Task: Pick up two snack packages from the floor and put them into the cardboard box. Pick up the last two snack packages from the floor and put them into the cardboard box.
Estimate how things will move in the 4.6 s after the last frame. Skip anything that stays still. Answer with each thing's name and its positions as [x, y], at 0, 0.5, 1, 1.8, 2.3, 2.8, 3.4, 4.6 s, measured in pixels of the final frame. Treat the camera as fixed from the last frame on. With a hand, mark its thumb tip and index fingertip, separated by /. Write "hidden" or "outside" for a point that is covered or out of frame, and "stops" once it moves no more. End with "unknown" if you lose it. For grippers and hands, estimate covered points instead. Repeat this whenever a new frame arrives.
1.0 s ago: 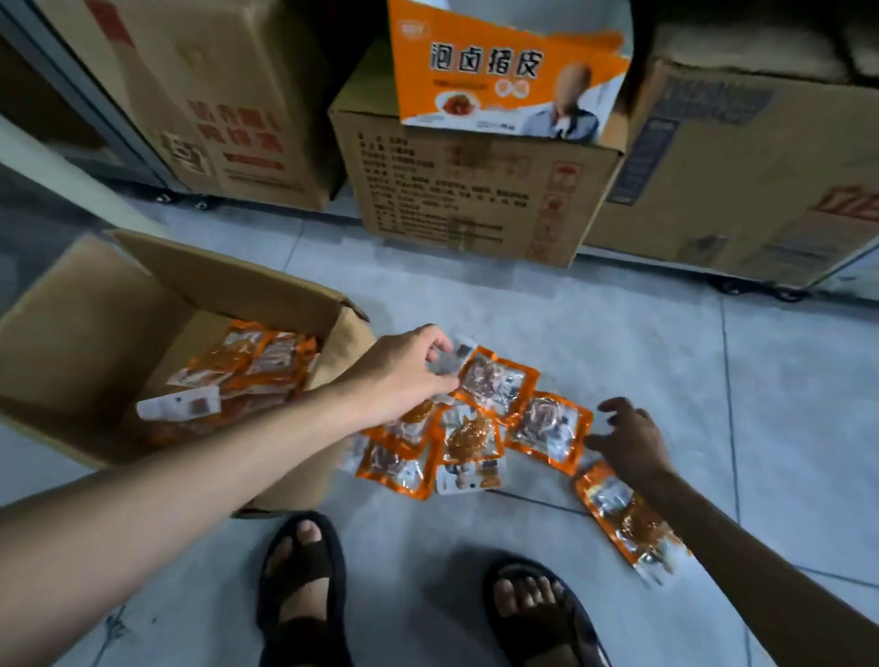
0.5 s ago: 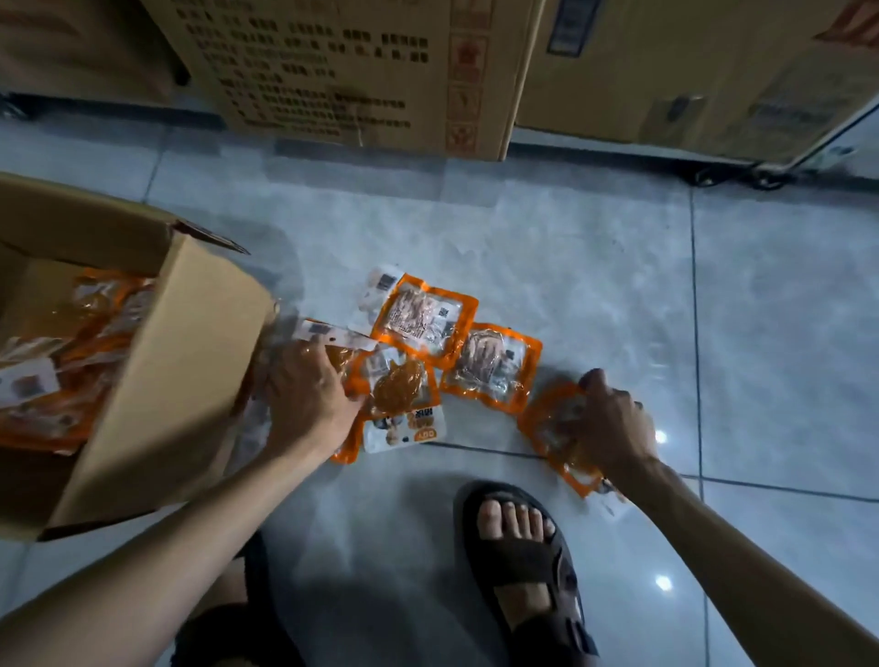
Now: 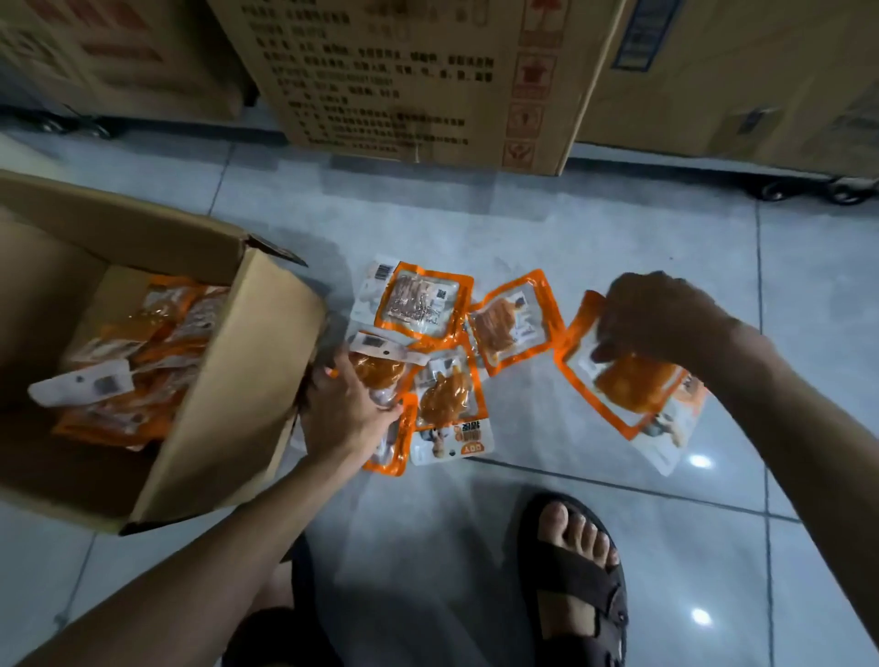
orange snack packet: [635, 381] [519, 353] [515, 351] [431, 311] [151, 273] [127, 313] [176, 333] [176, 333]
orange snack packet: [378, 369] [387, 368] [411, 377] [294, 211] [113, 329] [124, 324] [101, 332] [101, 332]
orange snack packet: [448, 402] [448, 402] [448, 402] [448, 402] [448, 402] [448, 402] [448, 402] [456, 332]
orange snack packet: [512, 322] [512, 322] [461, 321] outside hidden hidden hidden hidden
left hand: [407, 408]/[341, 349] [421, 384]/[351, 353] [415, 376]/[406, 360] [263, 202]/[248, 146] [71, 324]/[77, 311] [36, 319]/[30, 326] [74, 242]/[61, 219] [350, 436]/[361, 389]
right hand: [586, 361]/[603, 324] [496, 344]/[499, 301] [509, 370]/[525, 299] [414, 322]/[424, 312] [89, 287]/[112, 257] [101, 328]/[98, 317] [99, 328]/[102, 316] [464, 302]/[470, 310]

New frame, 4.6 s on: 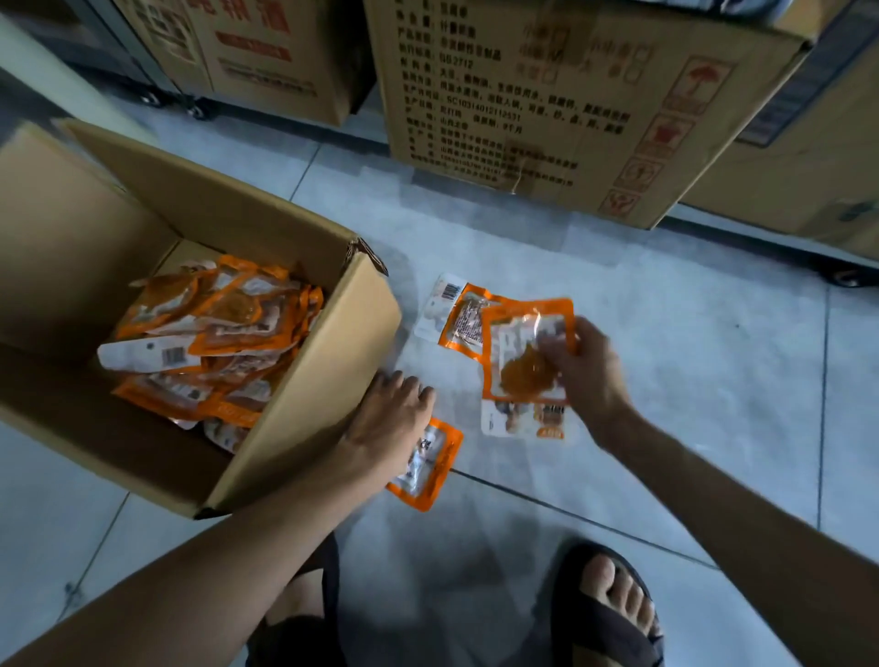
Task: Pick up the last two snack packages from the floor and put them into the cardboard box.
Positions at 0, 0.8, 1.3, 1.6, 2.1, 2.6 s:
orange snack packet: [527, 366] [493, 336] [535, 346] [521, 310] [304, 269] [237, 330]
orange snack packet: [423, 461] [432, 440] [474, 414] [398, 255] [163, 307] [161, 299]
orange snack packet: [463, 318] [463, 318] [495, 310] [415, 288] [177, 224] hidden
left hand: [399, 451]/[416, 405] [440, 444]/[420, 411] [501, 404]/[484, 379] [387, 236]/[413, 229] [182, 299]/[185, 275] [131, 280]/[129, 262]
right hand: [542, 337]/[544, 346] [490, 349]/[525, 300] [537, 367]/[536, 363] [519, 316]/[510, 310] [302, 255]/[300, 250] [230, 336]/[240, 310]

